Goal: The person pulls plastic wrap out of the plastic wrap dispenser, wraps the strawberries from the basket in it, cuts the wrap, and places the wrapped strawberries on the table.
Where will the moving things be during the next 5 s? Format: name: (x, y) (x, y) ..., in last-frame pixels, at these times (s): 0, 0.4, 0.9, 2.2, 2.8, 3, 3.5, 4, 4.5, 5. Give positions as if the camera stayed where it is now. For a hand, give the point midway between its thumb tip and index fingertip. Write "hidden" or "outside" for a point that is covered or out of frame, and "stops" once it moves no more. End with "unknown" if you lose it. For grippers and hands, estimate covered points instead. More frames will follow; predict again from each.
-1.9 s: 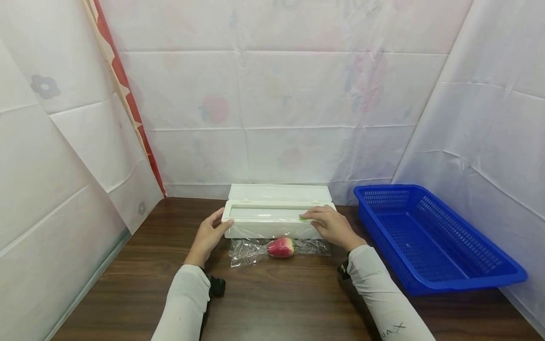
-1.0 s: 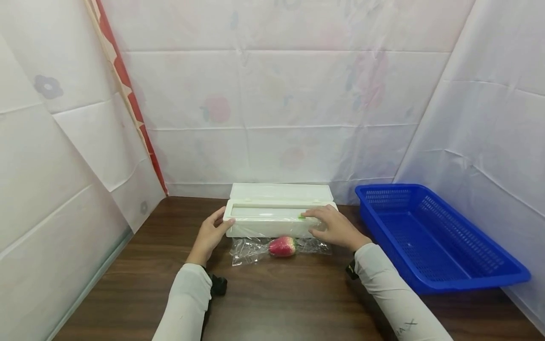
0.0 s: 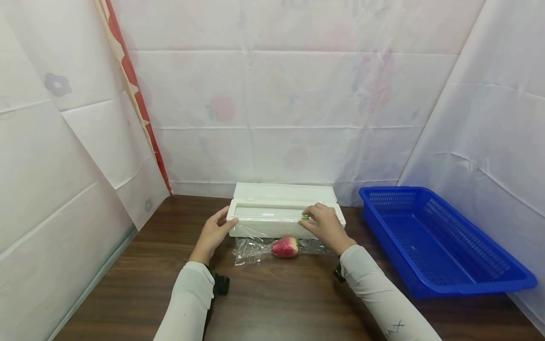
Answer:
green sliding cutter: (306, 218) (304, 218) (301, 218) (295, 217) (293, 217) (293, 217) (294, 217) (292, 217) stops
right hand: (294, 220) (293, 220) (292, 220) (288, 220) (285, 221) (281, 220) stops

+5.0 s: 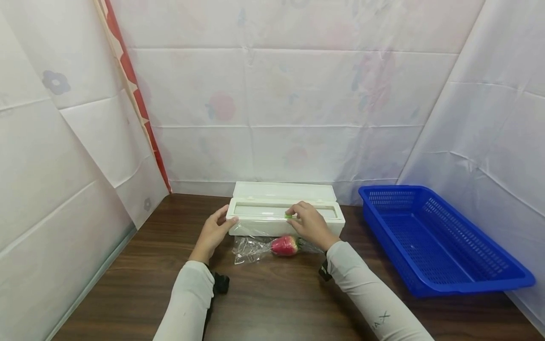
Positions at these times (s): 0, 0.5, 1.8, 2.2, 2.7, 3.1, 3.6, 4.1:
green sliding cutter: (289, 215) (286, 215) (278, 216) stops
right hand: (280, 219) (278, 219) (274, 218) (274, 218) (272, 215) (267, 217) stops

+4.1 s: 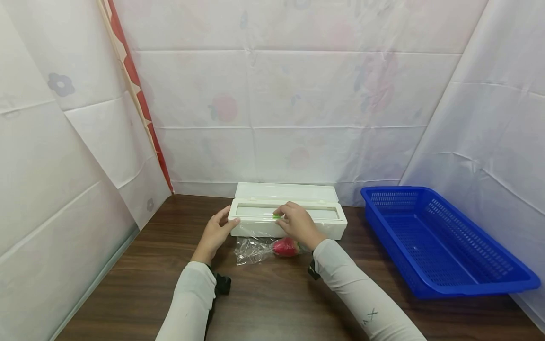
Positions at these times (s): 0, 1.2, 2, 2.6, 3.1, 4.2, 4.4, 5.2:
green sliding cutter: (277, 216) (269, 215) (265, 215) (264, 215) (263, 216) (260, 215) (259, 215) (255, 216)
right hand: (268, 220) (264, 219) (263, 217) (258, 219) (254, 219) (252, 218) stops

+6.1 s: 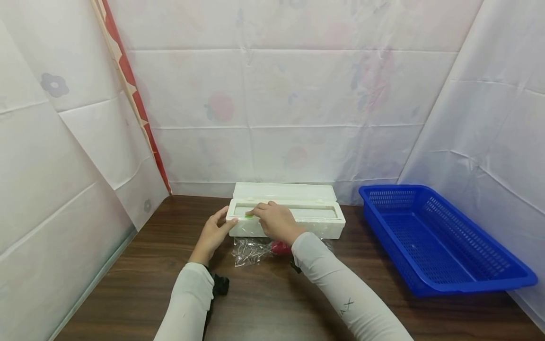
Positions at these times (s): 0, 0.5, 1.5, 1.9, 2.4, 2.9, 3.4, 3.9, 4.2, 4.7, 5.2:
green sliding cutter: (249, 215) (249, 216) (247, 216) (244, 215) (241, 216) (241, 215) (240, 215) (237, 215) (235, 216) stops
right hand: (246, 218) (243, 216) (238, 218) (236, 218) (235, 217) (232, 218) (231, 218) (230, 217) (230, 217) (228, 217) (232, 212)

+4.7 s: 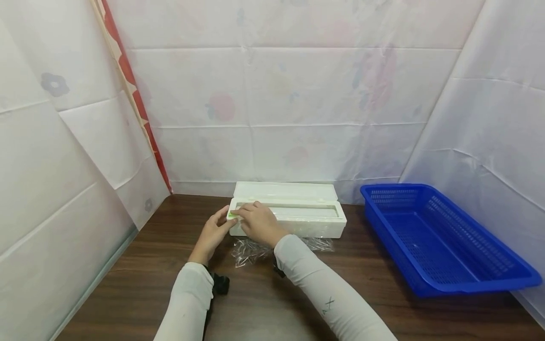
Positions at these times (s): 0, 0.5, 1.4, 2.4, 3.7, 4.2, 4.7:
red strawberry: (279, 248) (279, 248) (279, 248) (285, 246) (285, 250) (288, 257) (288, 261)
clear plastic wrap sheet: (261, 250) (261, 250) (261, 250) (277, 247) (281, 251) (281, 257) (283, 259)
left hand: (225, 212) (224, 213) (224, 204) (270, 239) (273, 253) (271, 264) (270, 267)
right hand: (229, 217) (233, 211) (274, 206) (287, 239) (284, 250) (285, 258) (285, 260)

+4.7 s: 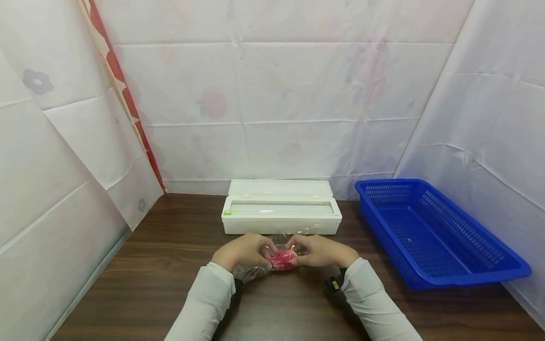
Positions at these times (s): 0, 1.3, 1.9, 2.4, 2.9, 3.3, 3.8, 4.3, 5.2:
red strawberry: (283, 259) (284, 256) (283, 257) (285, 257) (284, 255) (284, 253) (285, 251) (284, 248) (283, 238)
clear plastic wrap sheet: (278, 257) (275, 257) (276, 257) (285, 258) (285, 256) (284, 253) (285, 251) (284, 248) (284, 238)
left hand: (265, 264) (264, 261) (262, 258) (274, 255) (275, 256) (275, 253) (275, 251) (274, 253) (275, 241)
right hand: (281, 258) (279, 257) (280, 252) (280, 251) (280, 247) (279, 253) (280, 255) (280, 250) (278, 239)

